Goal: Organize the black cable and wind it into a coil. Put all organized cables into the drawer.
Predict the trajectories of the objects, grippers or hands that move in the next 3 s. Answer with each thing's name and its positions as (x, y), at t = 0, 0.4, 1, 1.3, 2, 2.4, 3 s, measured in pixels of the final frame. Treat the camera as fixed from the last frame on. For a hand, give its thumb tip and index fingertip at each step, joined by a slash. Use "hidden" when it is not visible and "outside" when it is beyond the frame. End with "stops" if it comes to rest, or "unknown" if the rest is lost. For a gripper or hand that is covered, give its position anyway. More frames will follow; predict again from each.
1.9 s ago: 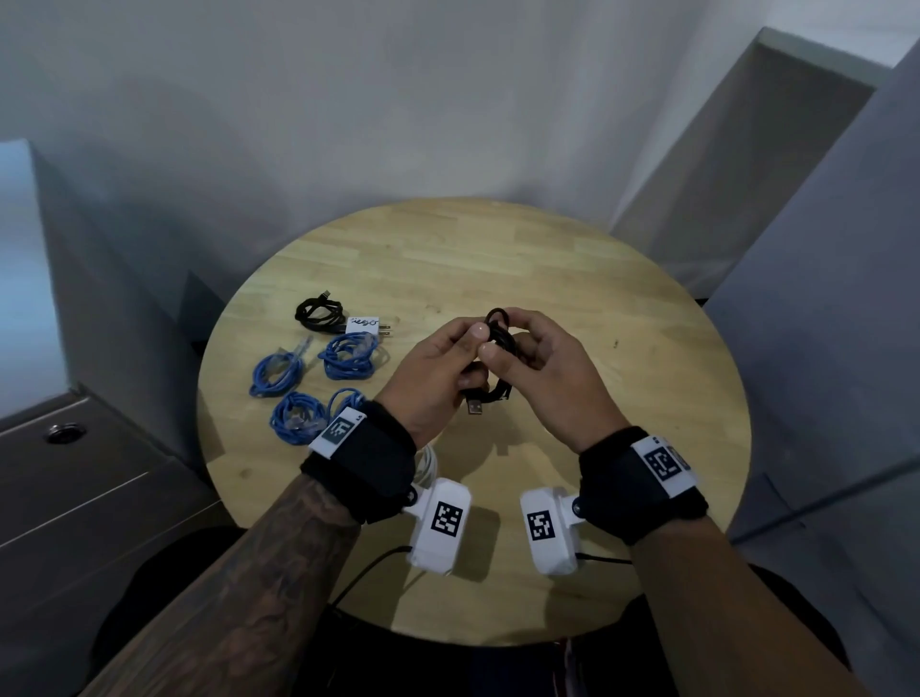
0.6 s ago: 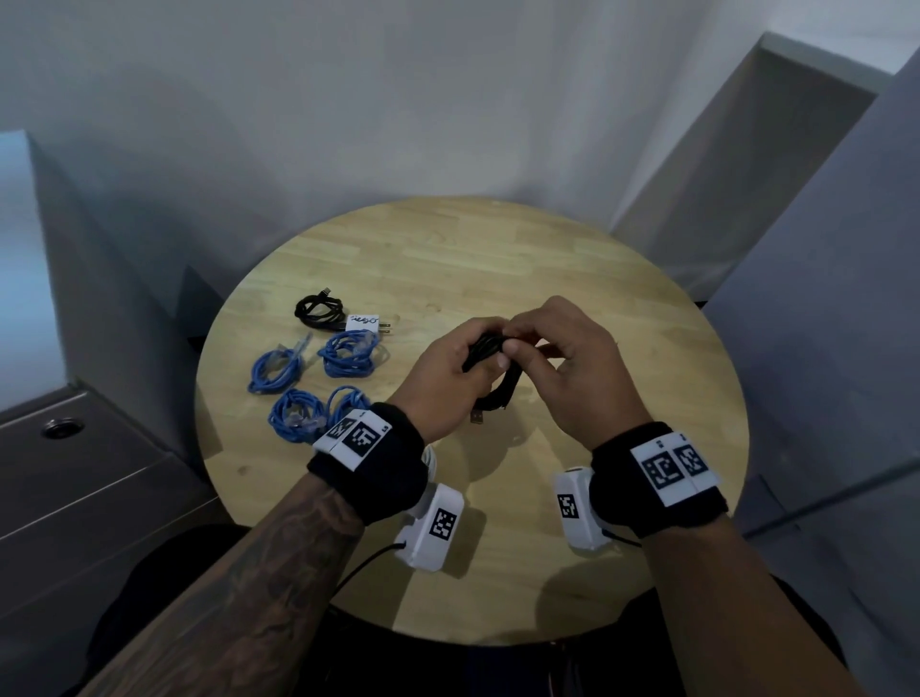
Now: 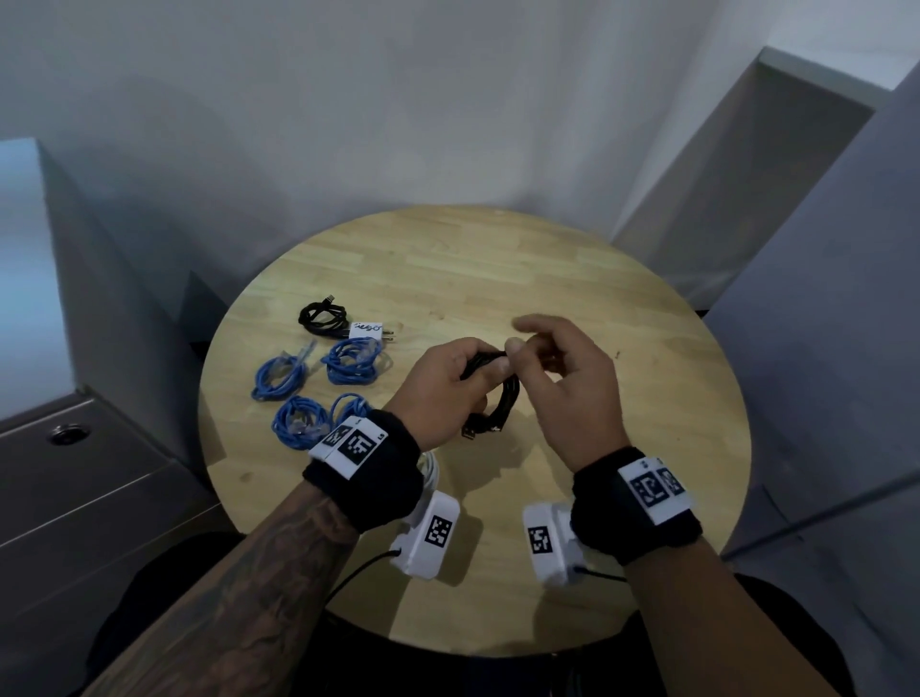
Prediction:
black USB cable: (492, 391) (512, 387) (512, 403) (517, 402) (428, 365) (416, 373) (416, 373)
left hand: (500, 357)/(503, 366) (512, 371)/(523, 361) (515, 370)/(526, 378) (519, 385)/(525, 377) (419, 348)/(417, 345) (364, 297)/(357, 287) outside
right hand: (514, 343)/(507, 329) (540, 336)/(535, 341) (526, 346)/(517, 361) (552, 327)/(540, 351) (476, 434)/(491, 433) (438, 522)/(450, 513) (369, 680)/(376, 623)

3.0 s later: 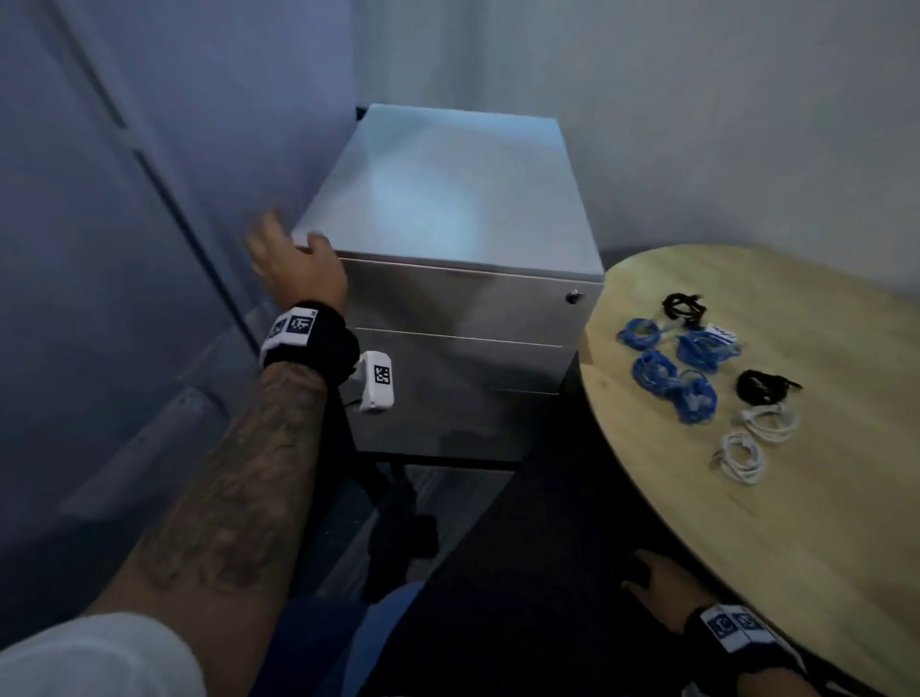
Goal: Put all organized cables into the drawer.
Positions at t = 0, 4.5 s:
coiled blue network cable: (641, 333) (621, 283)
left hand: (320, 235)/(292, 214) (643, 280)/(617, 269)
right hand: (619, 572)/(626, 544) (641, 589)/(634, 592)

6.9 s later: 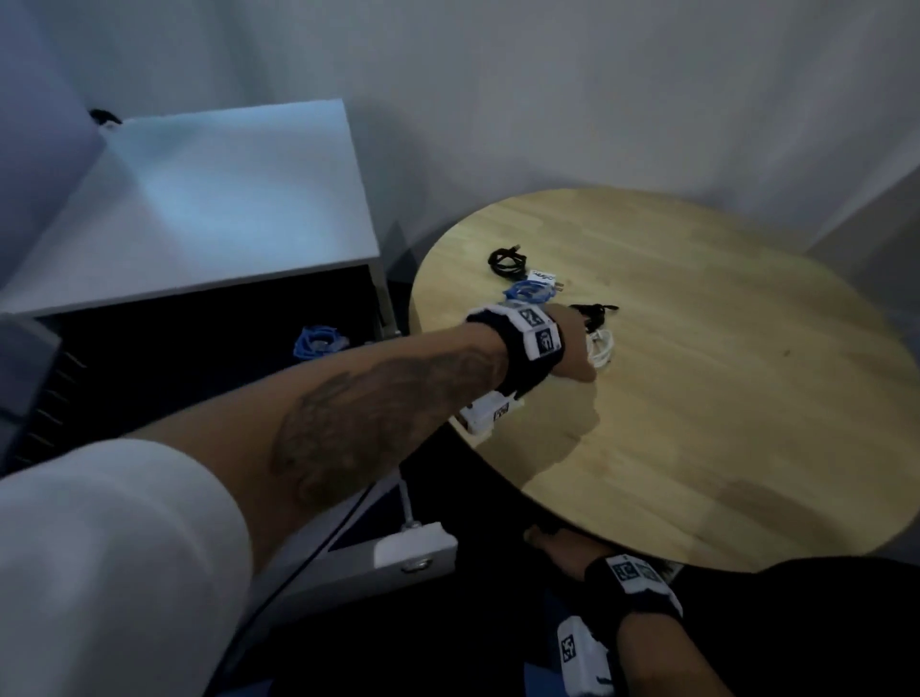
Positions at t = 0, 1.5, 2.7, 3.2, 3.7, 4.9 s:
black USB cable: (591, 315) (591, 315) (591, 315) (591, 315) (591, 315) (493, 229)
coiled blue network cable: (529, 292) (524, 255) hidden (354, 438) stops
coiled white cable: (601, 346) (601, 346) (606, 337) (528, 302) (289, 442) (289, 440)
left hand: (580, 373)/(559, 358) (524, 297)/(508, 277) (617, 354)/(590, 336) (522, 330)/(501, 296) (265, 452)/(310, 409) (498, 262)/(501, 221)
right hand: (531, 533)/(535, 536) (525, 535)/(522, 547) (524, 543)/(528, 543) (520, 538)/(524, 537) (527, 550)/(528, 552) (515, 543)/(520, 544)

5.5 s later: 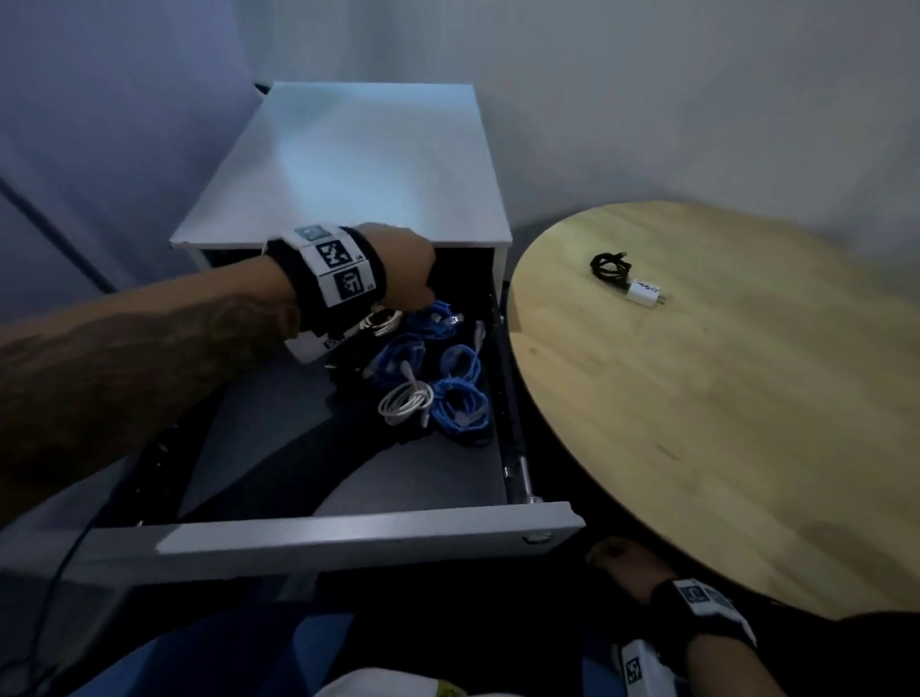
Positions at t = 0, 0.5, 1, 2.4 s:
black cable with white charger: (624, 279) (652, 290) (662, 278) hidden
gray cabinet drawer: (302, 543) (302, 543) (302, 543) (301, 515)
left hand: (427, 297)/(398, 293) (649, 287)/(640, 244) (658, 297)/(632, 282) (485, 506)/(563, 446)

